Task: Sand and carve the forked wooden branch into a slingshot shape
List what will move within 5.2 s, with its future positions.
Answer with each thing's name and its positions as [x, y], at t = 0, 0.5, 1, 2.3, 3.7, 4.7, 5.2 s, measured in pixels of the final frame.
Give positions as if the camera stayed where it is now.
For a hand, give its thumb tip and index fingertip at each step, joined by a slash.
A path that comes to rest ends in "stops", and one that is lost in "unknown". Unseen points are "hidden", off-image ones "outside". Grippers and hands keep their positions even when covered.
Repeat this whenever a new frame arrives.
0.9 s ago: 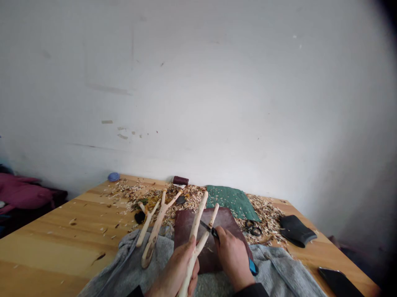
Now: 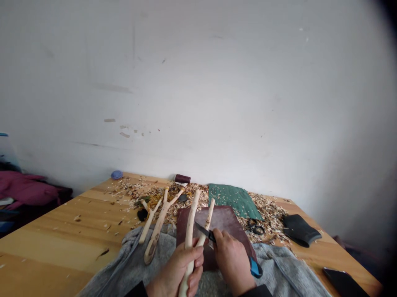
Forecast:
large pale forked branch: [190, 257] [193, 261] [190, 255] [195, 252] [211, 270] [196, 255] [186, 252]
black and blue carving knife: [215, 238] [215, 234] [217, 232] [215, 234] [221, 237] [226, 237] [228, 241]
left hand: [203, 245]/[200, 260] [207, 253]/[206, 249] [198, 257]/[205, 251] [208, 256]/[206, 250] [218, 279]/[211, 252] [196, 236]/[209, 250] [199, 244]/[191, 253]
right hand: [222, 241]/[215, 239] [223, 236]/[218, 235] [220, 235]/[215, 233] [218, 237]/[214, 237] [219, 241]/[216, 239] [221, 233]/[220, 230] [227, 239]/[226, 246]

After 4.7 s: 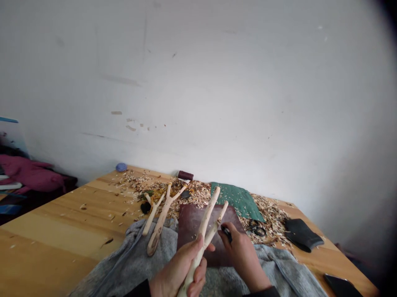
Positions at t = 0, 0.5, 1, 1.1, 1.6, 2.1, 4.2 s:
large pale forked branch: [200, 250] [188, 246] [185, 249] [185, 249] [187, 252] [201, 249] [189, 255]
black and blue carving knife: [228, 235] [230, 239] [222, 244] [222, 244] [218, 242] [217, 240] [227, 239]
left hand: [201, 232]/[212, 247] [202, 240]/[193, 247] [196, 247]/[191, 248] [196, 247]/[191, 248] [195, 254]/[195, 251] [197, 264]/[201, 246] [198, 244]/[197, 257]
right hand: [223, 231]/[222, 228] [229, 237]/[227, 243] [224, 245]/[223, 248] [224, 246]/[223, 249] [226, 247]/[220, 251] [222, 244]/[217, 246] [225, 239]/[224, 249]

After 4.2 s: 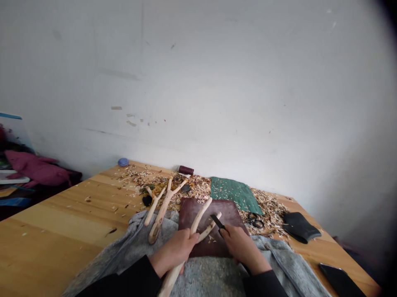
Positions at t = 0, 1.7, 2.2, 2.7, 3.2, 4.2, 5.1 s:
large pale forked branch: [189, 244] [192, 243] [196, 247] [191, 235] [181, 221] [194, 236] [192, 242]
black and blue carving knife: [225, 230] [220, 234] [219, 234] [247, 223] [250, 226] [228, 225] [215, 230]
maroon sandpaper sheet: [212, 226] [212, 226] [212, 226] [214, 226] [212, 227] [235, 189] [235, 189]
left hand: [197, 234]/[196, 247] [200, 235]/[199, 246] [203, 242]/[202, 246] [198, 232]/[199, 236] [185, 222]/[187, 220] [201, 228]/[200, 234] [205, 237]/[201, 239]
right hand: [224, 231]/[222, 240] [223, 237]/[222, 242] [223, 238]/[221, 243] [243, 222]/[241, 233] [243, 230]/[244, 235] [228, 225]/[227, 225] [217, 230]/[217, 233]

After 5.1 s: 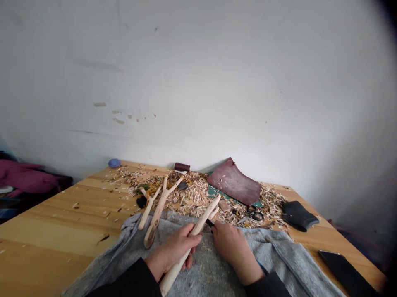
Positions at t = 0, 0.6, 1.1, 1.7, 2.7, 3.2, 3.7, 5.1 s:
large pale forked branch: [190, 243] [190, 241] [190, 240] [192, 246] [192, 250] [194, 253] [199, 245] [199, 223]
black and blue carving knife: [214, 227] [211, 225] [217, 220] [216, 224] [211, 225] [211, 227] hidden [245, 223]
left hand: [203, 237]/[199, 238] [203, 236]/[200, 239] [199, 221]/[201, 234] [206, 239]/[203, 243] [200, 257]/[204, 242] [202, 258]/[208, 240] [207, 243]/[204, 251] [198, 229]/[194, 215]
right hand: [216, 228]/[216, 230] [218, 227]/[216, 228] [224, 224]/[218, 222] [221, 228]/[219, 228] [221, 233]/[217, 237] [221, 232]/[216, 237] unknown

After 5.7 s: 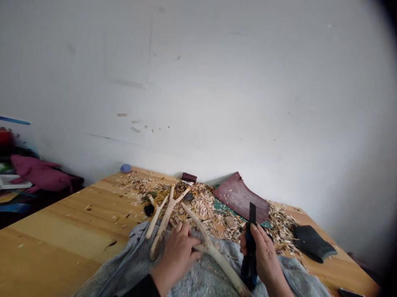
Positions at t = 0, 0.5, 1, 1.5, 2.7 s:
large pale forked branch: [211, 248] [211, 248] [215, 224] [215, 236] hidden
black and blue carving knife: [251, 243] [252, 246] [262, 240] [244, 235] [216, 254]
left hand: [197, 253]/[198, 248] [182, 235]/[186, 242] [199, 250]/[202, 246] [199, 263]/[198, 260] unknown
right hand: [251, 226]/[244, 237] [253, 227]/[245, 221] [258, 228]/[251, 227] [241, 233]/[234, 227] [218, 257]/[215, 253]

